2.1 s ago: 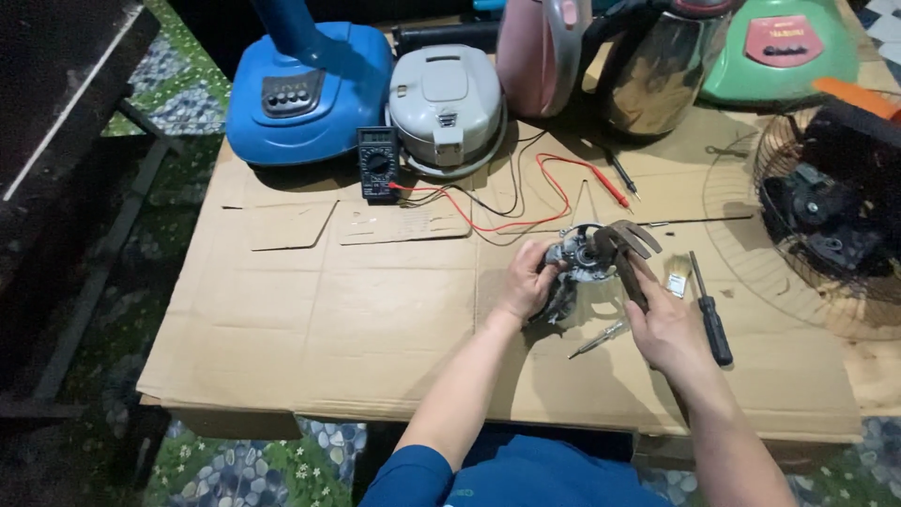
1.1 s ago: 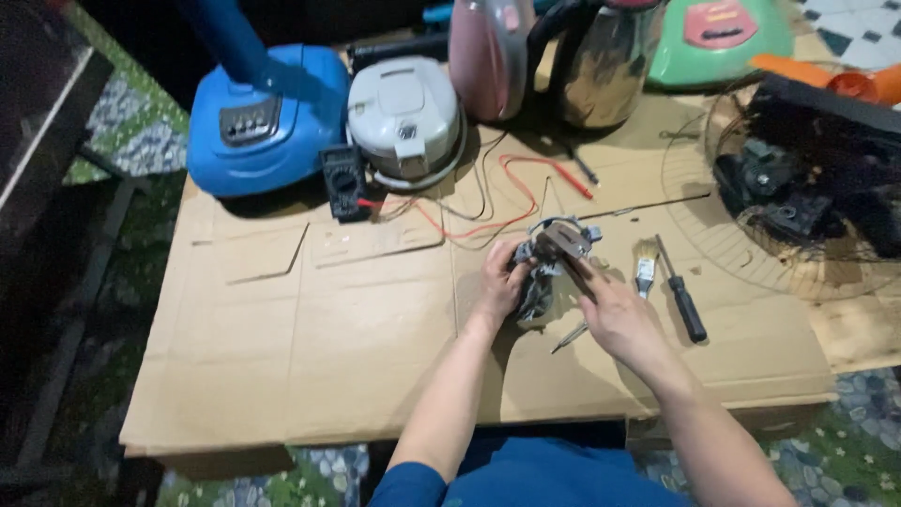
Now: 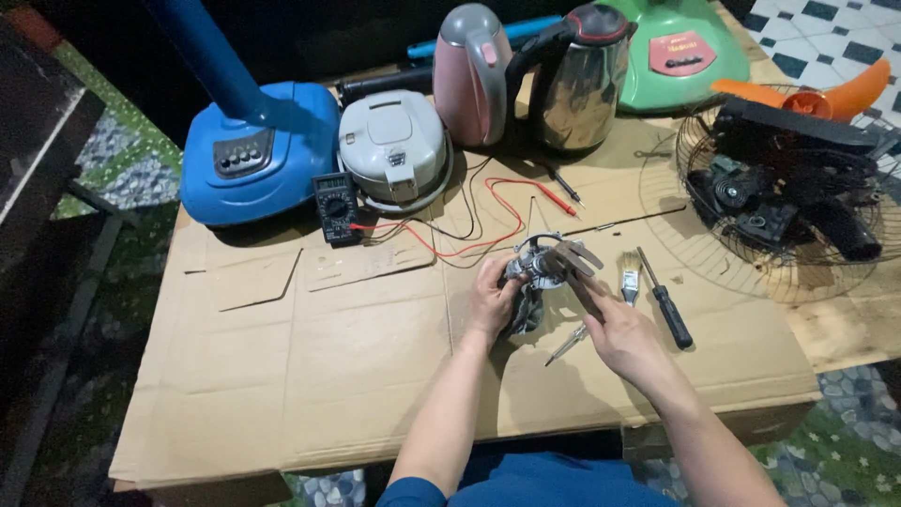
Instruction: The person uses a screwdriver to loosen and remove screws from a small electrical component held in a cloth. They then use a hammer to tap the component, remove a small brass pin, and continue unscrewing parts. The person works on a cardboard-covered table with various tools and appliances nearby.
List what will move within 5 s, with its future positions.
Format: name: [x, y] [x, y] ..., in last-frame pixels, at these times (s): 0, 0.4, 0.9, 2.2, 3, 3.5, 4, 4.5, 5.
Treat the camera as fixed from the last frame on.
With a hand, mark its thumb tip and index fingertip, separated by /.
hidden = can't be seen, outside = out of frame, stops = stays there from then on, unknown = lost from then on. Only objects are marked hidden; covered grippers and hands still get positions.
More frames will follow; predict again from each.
claw hammer: [594, 307] [580, 302] [599, 289] [605, 299] [590, 294] [593, 303] [607, 316] [613, 309] [608, 296]
right hand: [583, 319]/[580, 287] [565, 308]/[558, 275] [581, 301]/[581, 267] [585, 300]/[589, 267] [568, 293]/[566, 261] [573, 303]/[568, 270] [593, 321]/[586, 283] [598, 310]/[595, 276] [592, 296]/[590, 263]

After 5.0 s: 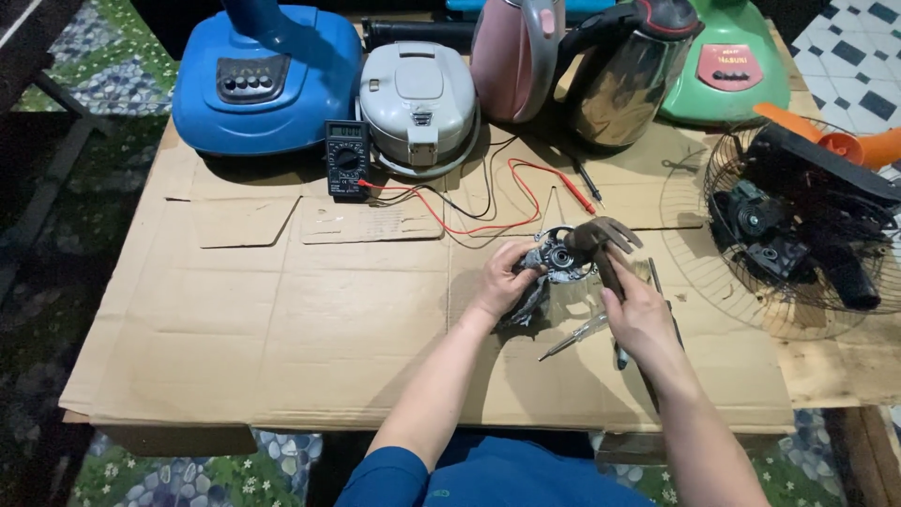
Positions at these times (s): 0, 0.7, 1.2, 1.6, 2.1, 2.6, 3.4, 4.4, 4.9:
claw hammer: [618, 293] [604, 297] [612, 312] [625, 305] [613, 292] [609, 294] [627, 315] [617, 287] [609, 297]
right hand: [602, 290]/[605, 257] [588, 297]/[588, 268] [598, 309]/[596, 277] [611, 304]/[614, 272] [594, 288]/[599, 269] [591, 291]/[589, 252] [613, 314]/[618, 299] [601, 286]/[598, 248] [587, 294]/[586, 269]

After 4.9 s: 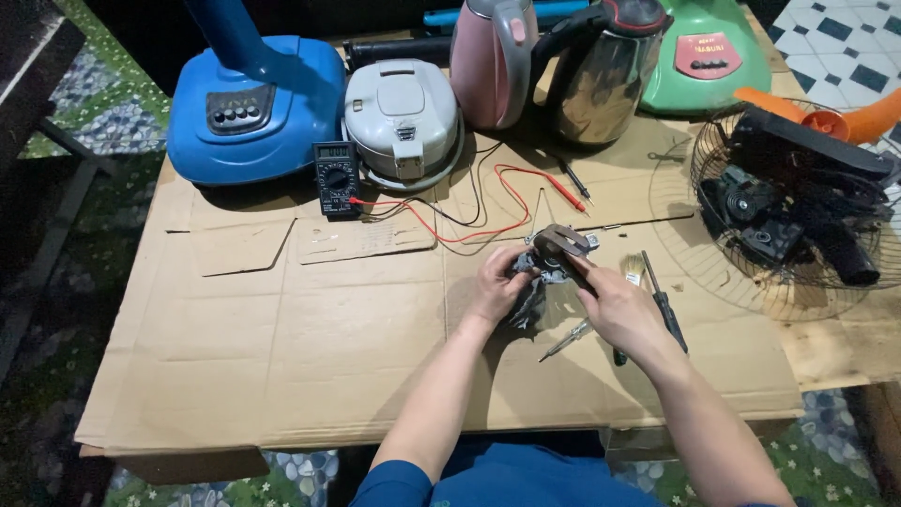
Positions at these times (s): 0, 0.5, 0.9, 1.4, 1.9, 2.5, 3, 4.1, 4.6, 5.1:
claw hammer: [597, 293] [669, 305] [606, 312] [607, 287] [614, 310] [706, 274] [697, 269] [684, 279] stops
small metal motor component: [550, 259] [555, 255] [546, 258] [544, 257] [540, 255] [551, 262] [555, 264] [530, 276] [540, 266] [552, 275]
grey cloth: [524, 304] [522, 300] [516, 300] [509, 301] [514, 300] [519, 309] [521, 315] [458, 282] [515, 260] [514, 282]
left hand: [537, 271]/[530, 248] [533, 268]/[526, 247] [525, 269]/[519, 247] [521, 268]/[515, 247] [518, 266]/[514, 245] [527, 274]/[519, 252] [530, 276]/[524, 256] [504, 311]/[512, 308] [547, 255]/[530, 225] [567, 274]/[567, 249]
right hand: [576, 292]/[573, 267] [621, 313]/[627, 282] [580, 307]/[578, 286] [588, 282]/[584, 249] [592, 306]/[588, 272] [687, 274]/[697, 239] [682, 262]/[685, 237] [668, 276]/[676, 245] stops

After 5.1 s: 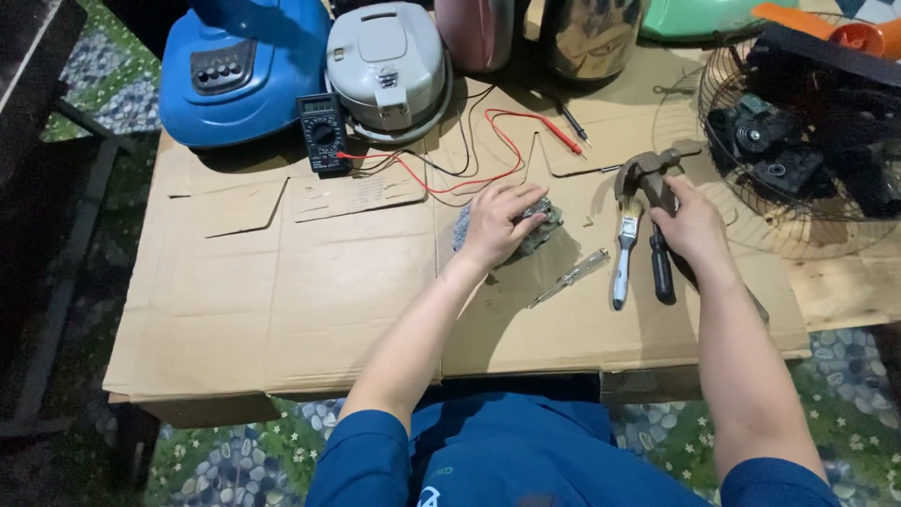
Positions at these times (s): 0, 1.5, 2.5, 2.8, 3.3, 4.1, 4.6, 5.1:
claw hammer: [673, 218] [678, 230] [701, 231] [707, 238] [709, 245] [710, 235] stops
grey cloth: [493, 228] [493, 253] [498, 236] [494, 234] [497, 244] stops
small paintbrush: [625, 251] [625, 251] [625, 251] [625, 251] [625, 251] [635, 243] [640, 245] [645, 237]
left hand: [545, 217]/[544, 191] [527, 256]/[505, 229] [517, 240]/[511, 209] [511, 235]/[506, 207] [517, 242]/[509, 208] stops
right hand: [653, 213]/[668, 181] [656, 217]/[672, 186] [680, 197]/[682, 180] [690, 252]/[708, 225] [699, 264]/[719, 237] [619, 283]/[633, 246] [639, 287]/[640, 250] [587, 277]/[587, 254]

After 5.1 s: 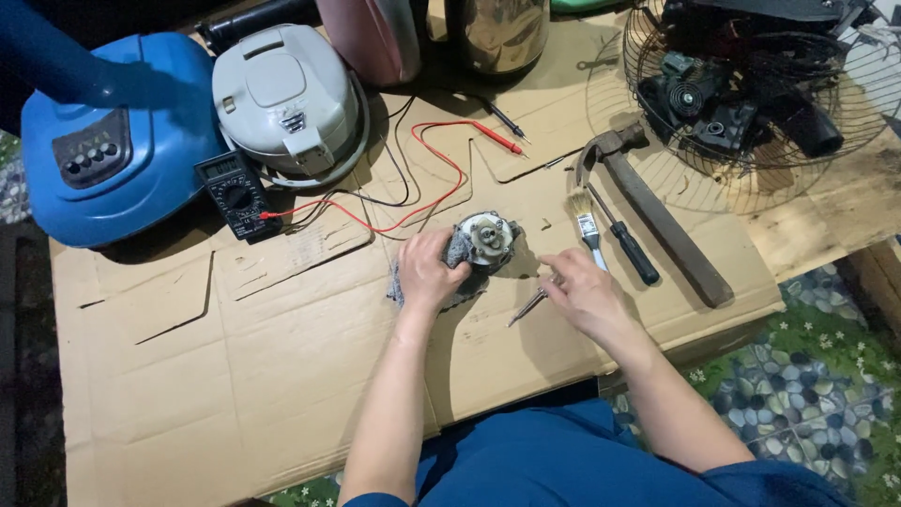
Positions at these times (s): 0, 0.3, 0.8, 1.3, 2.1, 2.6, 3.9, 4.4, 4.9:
small metal motor component: [486, 239] [487, 238] [486, 241] [491, 243] [487, 239] [490, 236] [472, 232] [468, 234] [477, 226]
grey cloth: [449, 269] [449, 269] [449, 273] [448, 272] [445, 258] [446, 254] [432, 249] [428, 254] [436, 244]
clear tester screwdriver: [539, 297] [539, 296] [568, 283] [582, 255] [533, 211] [533, 204] [605, 286] [605, 282] [611, 259]
left hand: [465, 267]/[452, 234] [465, 266]/[452, 233] [467, 268]/[453, 233] [471, 271]/[458, 237] [469, 264]/[455, 235] [470, 263]/[457, 234] [450, 256]/[438, 225] [447, 260]/[431, 230] [451, 251]/[441, 221]
right hand: [543, 286]/[539, 262] [555, 302]/[546, 270] [582, 287]/[578, 275] [598, 238]/[595, 227] [547, 187]/[540, 221] [547, 184]/[539, 216] [617, 256]/[603, 282] [608, 257]/[600, 270] [610, 269]/[608, 256]

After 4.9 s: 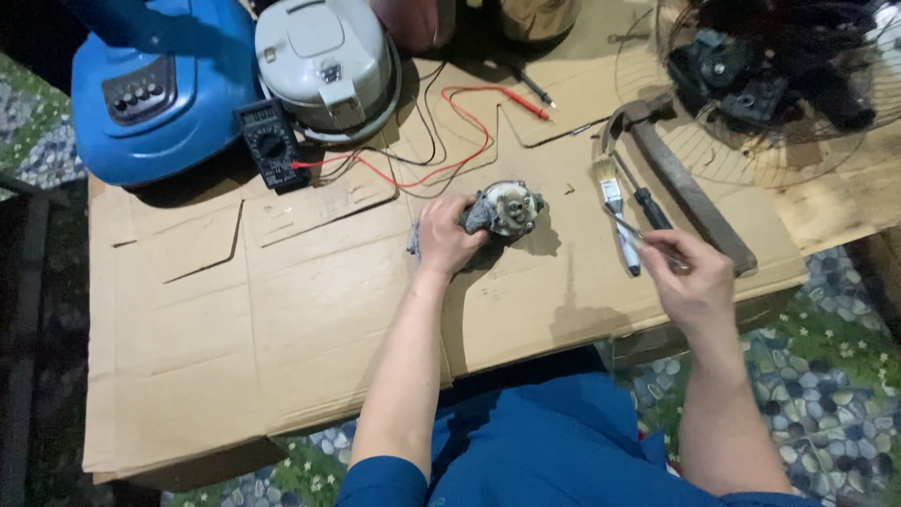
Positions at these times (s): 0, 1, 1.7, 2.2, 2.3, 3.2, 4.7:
small metal motor component: [510, 210] [504, 248] [502, 245] [508, 239] [509, 240] [512, 240] [509, 219]
grey cloth: [467, 225] [462, 254] [460, 247] [466, 242] [466, 244] [470, 246] [421, 233]
clear tester screwdriver: [648, 241] [575, 212] stops
small brass pin: [567, 187] [533, 206] [575, 176] [711, 140] [720, 146] hidden [693, 145]
left hand: [482, 233]/[475, 203] [481, 269]/[471, 237] [474, 262]/[468, 232] [475, 256]/[473, 225] [473, 259]/[473, 227] [490, 259]/[476, 227] [414, 234]/[412, 197]
right hand: [645, 251]/[644, 239] [525, 217]/[533, 211] [574, 193]/[576, 196] [717, 151]/[707, 154] [719, 163]/[714, 162] [694, 179]/[695, 174] [531, 244]/[531, 219]

